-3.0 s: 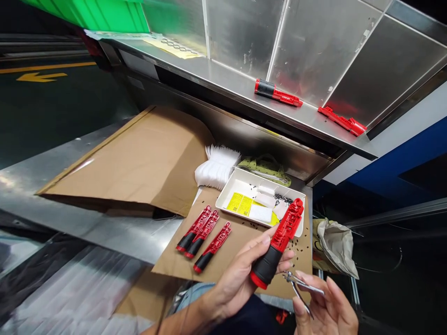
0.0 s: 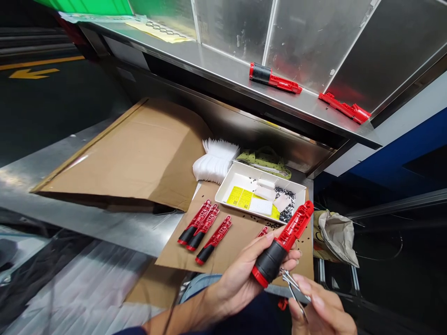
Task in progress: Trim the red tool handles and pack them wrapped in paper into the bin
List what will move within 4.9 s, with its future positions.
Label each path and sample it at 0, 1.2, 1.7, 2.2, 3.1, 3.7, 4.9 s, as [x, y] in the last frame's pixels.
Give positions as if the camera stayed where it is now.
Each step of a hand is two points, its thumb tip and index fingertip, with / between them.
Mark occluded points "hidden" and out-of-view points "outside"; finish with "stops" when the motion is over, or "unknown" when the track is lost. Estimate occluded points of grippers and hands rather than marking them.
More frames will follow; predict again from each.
red tool handle with black grip: [284, 243] [285, 245] [287, 246] [285, 244] [246, 208] [254, 205] [239, 215]
small metal nippers: [294, 288] hidden [290, 287] [293, 287] [275, 248] [271, 247] [271, 247]
left hand: [278, 233]/[291, 234] [281, 235]/[293, 234] [282, 236]/[295, 234] [283, 234]/[295, 234] [241, 206]/[251, 201] [253, 206]/[254, 200] [258, 227]/[264, 212]

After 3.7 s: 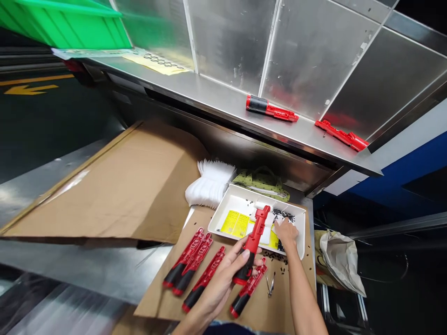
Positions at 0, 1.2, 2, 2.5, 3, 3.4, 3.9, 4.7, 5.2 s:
red tool handle with black grip: [252, 244] [236, 266] [239, 274] [238, 280] [240, 290] [242, 251] [235, 257] [251, 280] [240, 229]
left hand: [251, 249]/[252, 235] [257, 283]/[263, 255] [266, 294]/[274, 266] [265, 294]/[275, 267] [266, 289]/[270, 261] [243, 257]/[254, 234] unknown
right hand: [275, 222]/[283, 222] [270, 290]/[262, 283] [273, 293]/[267, 288] [275, 292]/[270, 296] [271, 283]/[264, 277] [287, 283]/[282, 302] [269, 289]/[263, 268] [277, 278]/[268, 267] [278, 236]/[279, 232]

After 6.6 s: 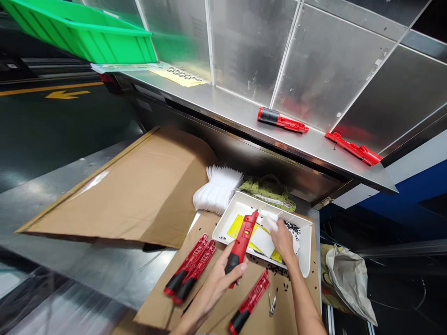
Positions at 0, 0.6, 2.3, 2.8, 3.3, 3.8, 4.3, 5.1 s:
red tool handle with black grip: [242, 244] [262, 272] [278, 286] [270, 295] [267, 287] [267, 288] [260, 305] [270, 303]
white sponge pad: [270, 224] [284, 281] [305, 271] [325, 294] [286, 298] [272, 314] [284, 309] [306, 303]
left hand: [248, 260]/[247, 242] [253, 259]/[268, 257] [266, 293]/[272, 298] [260, 268]/[277, 287] [260, 266]/[274, 292] [253, 269]/[273, 279] [257, 300]/[269, 281] [267, 330]/[267, 280]
right hand: [274, 228]/[276, 225] [281, 270]/[280, 252] [301, 277]/[289, 270] [312, 281]/[309, 274] [295, 283]/[289, 277] [282, 292]/[283, 276] [294, 292]/[289, 283] [306, 302]/[289, 294]

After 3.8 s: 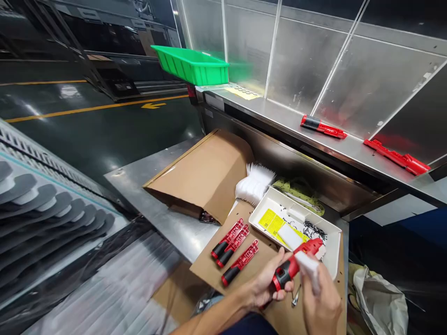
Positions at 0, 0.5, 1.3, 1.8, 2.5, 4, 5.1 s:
red tool handle with black grip: [297, 263] [294, 270] [301, 276] [305, 273] [299, 279] [293, 280] [260, 263]
white sponge pad: [308, 268] [316, 269] [334, 272] [316, 278] [343, 277] [342, 261] [318, 236]
left hand: [287, 244]/[302, 260] [293, 261]/[299, 258] [298, 293]/[296, 259] [298, 286]/[294, 253] [298, 262]/[302, 281] [286, 261]/[293, 269] [255, 274]/[254, 257]
right hand: [313, 265]/[314, 255] [325, 268]/[319, 262] [336, 279]/[319, 270] [326, 281]/[310, 271] [345, 275]/[341, 272] [341, 257]/[346, 253] [295, 291]/[291, 296]

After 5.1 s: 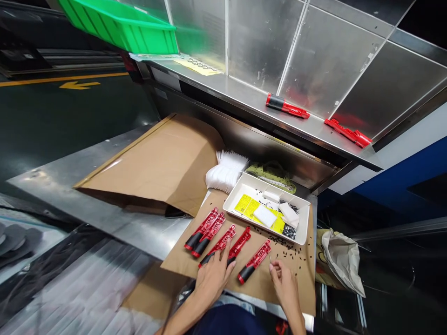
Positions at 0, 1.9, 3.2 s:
red tool handle with black grip: [255, 262] hidden [266, 246]
white sponge pad: [289, 214] [275, 233] [282, 234]
right hand: [270, 264]/[267, 270] [278, 247]/[270, 227] [291, 239]/[290, 220]

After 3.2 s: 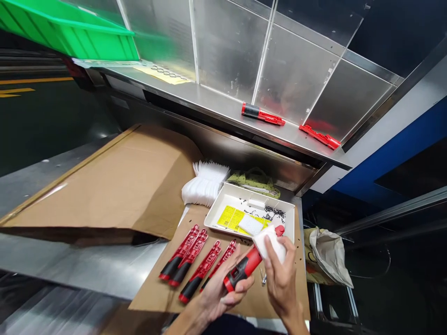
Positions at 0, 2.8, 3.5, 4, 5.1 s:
red tool handle with black grip: [253, 260] [256, 261] [252, 248] [255, 255] [230, 243]
white sponge pad: [269, 243] [291, 226] [263, 239] [271, 234] [278, 222]
left hand: [244, 241]/[257, 266] [248, 249]/[261, 248] [249, 243]/[237, 264] [246, 237]/[262, 249] [244, 255]/[253, 231]
right hand: [278, 247]/[276, 227] [290, 238]/[284, 224] [273, 249]/[270, 231] [271, 248]/[264, 231] [267, 256]/[261, 259]

